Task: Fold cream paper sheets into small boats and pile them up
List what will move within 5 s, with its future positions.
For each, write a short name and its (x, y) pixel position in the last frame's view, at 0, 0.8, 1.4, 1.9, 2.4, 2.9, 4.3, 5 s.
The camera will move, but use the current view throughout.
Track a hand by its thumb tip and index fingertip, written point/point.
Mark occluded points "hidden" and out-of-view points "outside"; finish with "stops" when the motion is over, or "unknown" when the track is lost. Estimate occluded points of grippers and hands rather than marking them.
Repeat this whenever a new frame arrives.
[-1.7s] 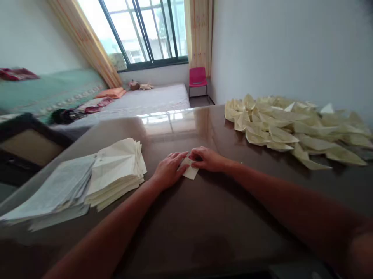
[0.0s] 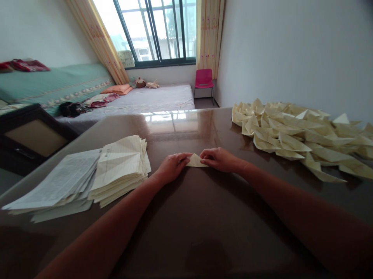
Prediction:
left hand: (189, 160)/(193, 156) (192, 162)/(197, 159) (190, 173)/(193, 168) (183, 166)/(183, 169) (181, 157)/(185, 153) (195, 160)/(197, 150) (188, 166)/(192, 164) (193, 170)/(194, 172)
right hand: (202, 161)/(201, 162) (200, 160)/(200, 160) (209, 173)/(207, 174) (208, 168)/(207, 170) (200, 157)/(195, 152) (197, 153)/(198, 151) (200, 167)/(197, 165) (201, 169)/(201, 170)

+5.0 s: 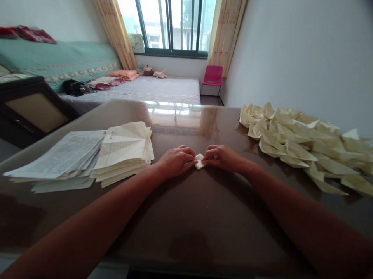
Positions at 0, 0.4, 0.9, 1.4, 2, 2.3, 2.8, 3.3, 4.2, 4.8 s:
left hand: (197, 163)/(197, 165) (199, 165)/(194, 161) (199, 167)/(194, 165) (199, 166)/(194, 166) (198, 154)/(198, 155) (198, 154)/(197, 156) (197, 154)/(196, 155) (198, 156)/(197, 156) (195, 153)/(195, 152) (193, 155)/(193, 156)
right hand: (205, 163)/(204, 164) (203, 163)/(203, 155) (200, 161)/(199, 154) (198, 157)/(201, 158) (199, 158)/(203, 158) (199, 155)/(201, 155) (199, 154)/(202, 152) (201, 155)/(204, 156) (203, 150)/(204, 152) (202, 154)/(203, 157)

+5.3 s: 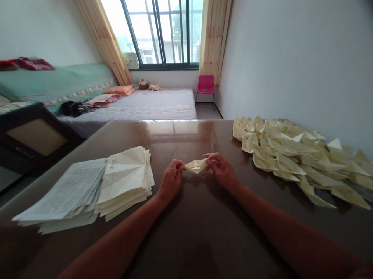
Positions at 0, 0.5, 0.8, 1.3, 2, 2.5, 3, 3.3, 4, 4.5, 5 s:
cream paper boat: (196, 166) (198, 165) (193, 170) (191, 168) (194, 166) (196, 171) (195, 171) (196, 172) (194, 173) (196, 175) (201, 182)
left hand: (184, 166)/(184, 167) (187, 166)/(187, 167) (195, 182)/(194, 160) (195, 175)/(193, 160) (190, 165)/(191, 162) (199, 178)/(197, 171) (197, 174)/(196, 176) (196, 176)/(197, 176) (187, 180)/(190, 172) (185, 176)/(188, 169) (194, 183)/(197, 184)
right hand: (207, 161)/(208, 163) (210, 158)/(213, 161) (204, 165)/(207, 166) (204, 165)/(206, 166) (200, 169)/(205, 161) (200, 170)/(203, 171) (199, 170)/(201, 173) (198, 173)/(200, 174) (199, 179)/(202, 170) (208, 177)/(210, 174) (208, 183)/(208, 179)

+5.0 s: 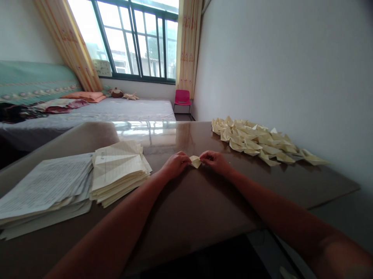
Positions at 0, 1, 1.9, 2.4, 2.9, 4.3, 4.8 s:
cream paper boat: (195, 161) (236, 122) hidden hidden hidden hidden hidden
cream lined paper sheet: (117, 164) (117, 164) (121, 162) (119, 164) (121, 162) (188, 157) (190, 159)
left hand: (190, 163)/(192, 165) (189, 164)/(192, 163) (132, 175)/(137, 158) (125, 177)/(128, 167) (125, 152)/(122, 156) (184, 160)/(179, 147) (184, 161)/(184, 160)
right hand: (202, 160)/(201, 159) (233, 122)/(235, 125) (197, 156)/(196, 159) (197, 156)/(196, 159) (197, 155)/(197, 157) (201, 158)/(197, 145) (202, 157)/(200, 159)

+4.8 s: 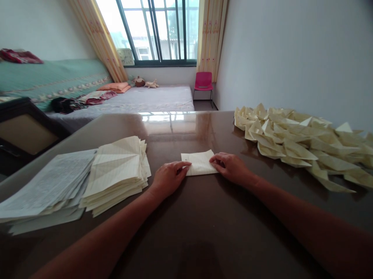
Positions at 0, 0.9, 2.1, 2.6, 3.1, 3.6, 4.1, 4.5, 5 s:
cream lined paper sheet: (199, 163) (200, 161) (203, 162) (201, 163) (200, 161) (202, 167) (203, 175) (202, 172) (197, 171)
left hand: (188, 168)/(191, 165) (191, 172)/(198, 167) (184, 182)/(193, 175) (190, 178)/(184, 177) (191, 175)/(194, 166) (187, 173)/(193, 168) (194, 186)/(200, 182) (185, 190)/(196, 188) (183, 191)/(194, 184)
right hand: (214, 164)/(211, 165) (215, 164)/(212, 161) (224, 184)/(222, 187) (217, 170)/(216, 170) (216, 171)/(218, 170) (210, 175)/(211, 174) (218, 182)/(211, 183) (209, 167)/(214, 172) (206, 164)/(214, 168)

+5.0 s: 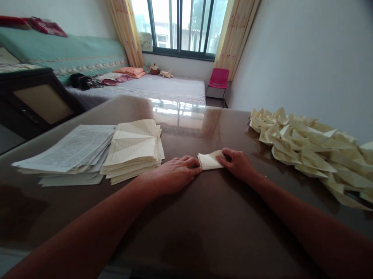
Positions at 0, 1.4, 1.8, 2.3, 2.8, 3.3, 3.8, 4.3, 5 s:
left hand: (196, 176)/(206, 172) (213, 192)/(214, 169) (213, 188)/(215, 170) (213, 188)/(216, 170) (208, 178)/(203, 177) (206, 170)/(209, 150) (207, 157)/(207, 143) (210, 170)/(210, 169) (205, 173)/(212, 176)
right hand: (218, 157)/(225, 162) (217, 157)/(225, 162) (221, 154)/(220, 148) (223, 178)/(216, 172) (228, 176)/(224, 175) (219, 160)/(223, 139) (224, 152)/(225, 137) (225, 155)/(224, 142) (228, 181)/(222, 177)

